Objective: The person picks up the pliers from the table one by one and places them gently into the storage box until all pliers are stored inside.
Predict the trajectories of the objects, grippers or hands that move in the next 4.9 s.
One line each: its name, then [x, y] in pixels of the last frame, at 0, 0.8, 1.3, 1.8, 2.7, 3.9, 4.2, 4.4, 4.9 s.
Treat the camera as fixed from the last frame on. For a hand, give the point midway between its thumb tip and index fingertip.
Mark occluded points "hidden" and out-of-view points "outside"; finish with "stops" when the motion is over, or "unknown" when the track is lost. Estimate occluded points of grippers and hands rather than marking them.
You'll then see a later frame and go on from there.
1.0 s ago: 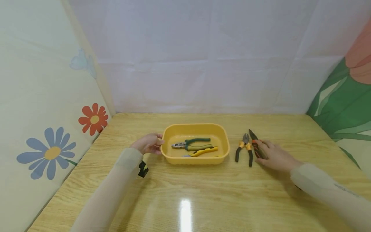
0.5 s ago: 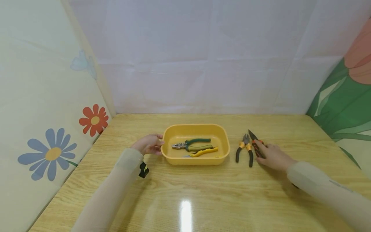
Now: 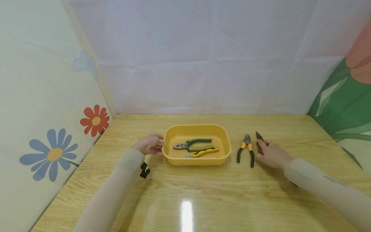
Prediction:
needle-nose pliers with red-orange and black handles: [261, 143] [265, 140] [261, 133] [256, 131] [240, 133] [217, 134] [210, 135] [206, 136] [198, 139]
right hand: [262, 149] [265, 147] [261, 141] [257, 140] [242, 142] [219, 143] [215, 145] [213, 146] [205, 149]

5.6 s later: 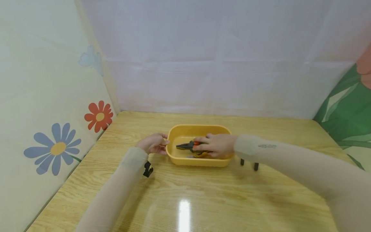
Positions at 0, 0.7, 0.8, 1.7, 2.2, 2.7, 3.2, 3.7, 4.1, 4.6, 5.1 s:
diagonal cutting pliers with yellow and black handles: [249, 161] [249, 161] [249, 161] [249, 161] [249, 161] [249, 161] [249, 161] [251, 151] [251, 151] [251, 149] [254, 148]
right hand: [204, 152] [201, 157] [202, 157] [220, 143] [228, 141] [239, 143] [246, 145] [247, 151] [245, 152] [246, 153] [249, 153]

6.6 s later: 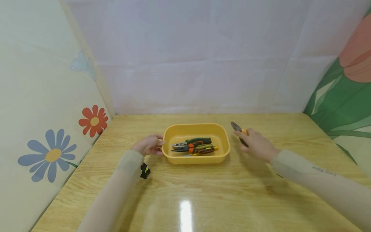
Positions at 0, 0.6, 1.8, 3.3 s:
diagonal cutting pliers with yellow and black handles: [242, 133] [236, 131] [216, 126] [197, 132]
right hand: [240, 139] [235, 138] [221, 134] [203, 139]

